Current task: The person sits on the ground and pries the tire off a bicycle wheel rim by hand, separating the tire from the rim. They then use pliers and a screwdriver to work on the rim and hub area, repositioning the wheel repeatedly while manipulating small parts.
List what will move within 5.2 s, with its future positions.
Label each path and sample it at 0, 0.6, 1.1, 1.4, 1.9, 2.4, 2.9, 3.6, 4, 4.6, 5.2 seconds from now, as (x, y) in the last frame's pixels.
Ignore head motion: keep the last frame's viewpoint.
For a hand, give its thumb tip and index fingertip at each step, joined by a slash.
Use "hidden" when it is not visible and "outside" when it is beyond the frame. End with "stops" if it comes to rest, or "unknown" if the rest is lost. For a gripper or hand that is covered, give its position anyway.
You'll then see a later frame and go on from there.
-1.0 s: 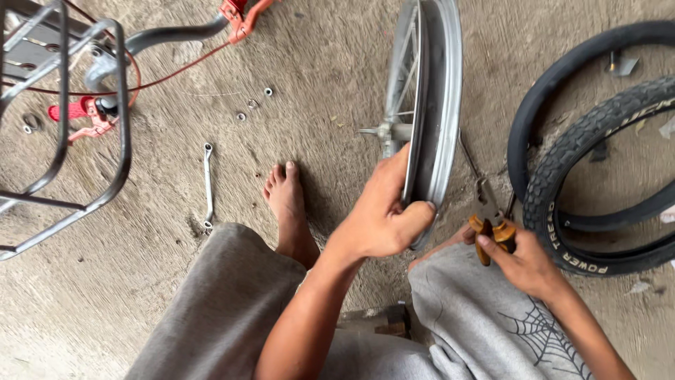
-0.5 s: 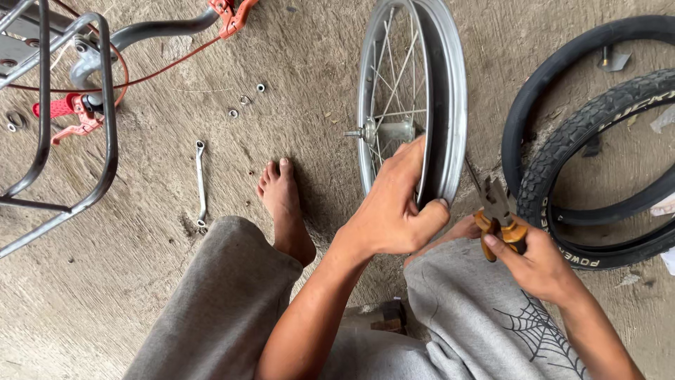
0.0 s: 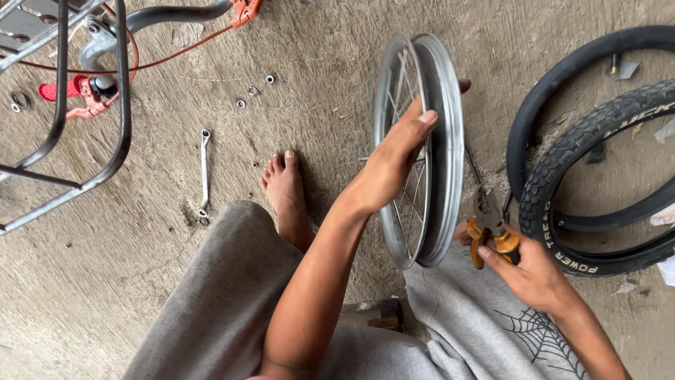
silver spoked bicycle wheel: (418, 153) (434, 174) (418, 162) (396, 162) (380, 165) (380, 165) (382, 163) (386, 165) (392, 166) stops
orange and black handled pliers: (493, 232) (533, 260) (514, 270) (498, 263) (483, 252) (491, 248) (500, 254) (507, 249) (511, 253) (485, 263) (485, 271)
left hand: (430, 115)/(461, 81) (477, 160)/(509, 176) (493, 173)/(512, 176) (491, 184)/(479, 182) (478, 191)/(461, 187) (477, 187)/(459, 182) (476, 194)/(457, 190) (488, 185)/(470, 186) (495, 192)/(475, 191) (490, 206)/(467, 204) (493, 206)/(467, 203)
right hand: (482, 251)/(475, 235) (519, 285)/(508, 257) (501, 293)/(501, 258) (490, 280)/(492, 253) (486, 272)/(491, 256) (498, 272)/(509, 260) (501, 275)/(510, 254) (522, 276)/(531, 241) (519, 276)/(522, 242) (483, 286)/(484, 244) (492, 296)/(490, 254)

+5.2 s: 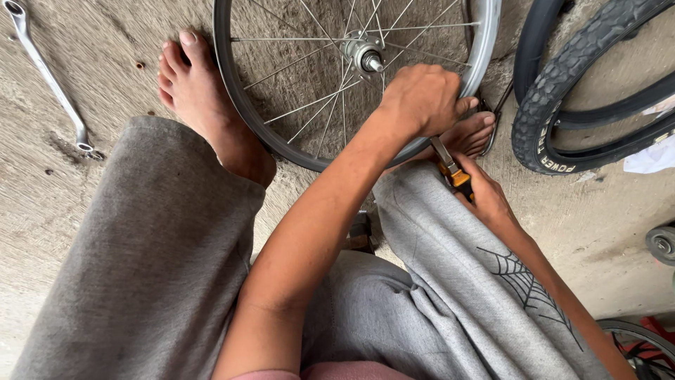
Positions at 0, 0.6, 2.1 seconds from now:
orange and black handled pliers: (451, 169) (466, 166) (447, 172)
left hand: (478, 99)/(444, 95) (482, 98)/(446, 95) (488, 114)/(439, 103)
right hand: (455, 193)/(459, 150) (466, 190)/(469, 146) (439, 181)/(448, 160)

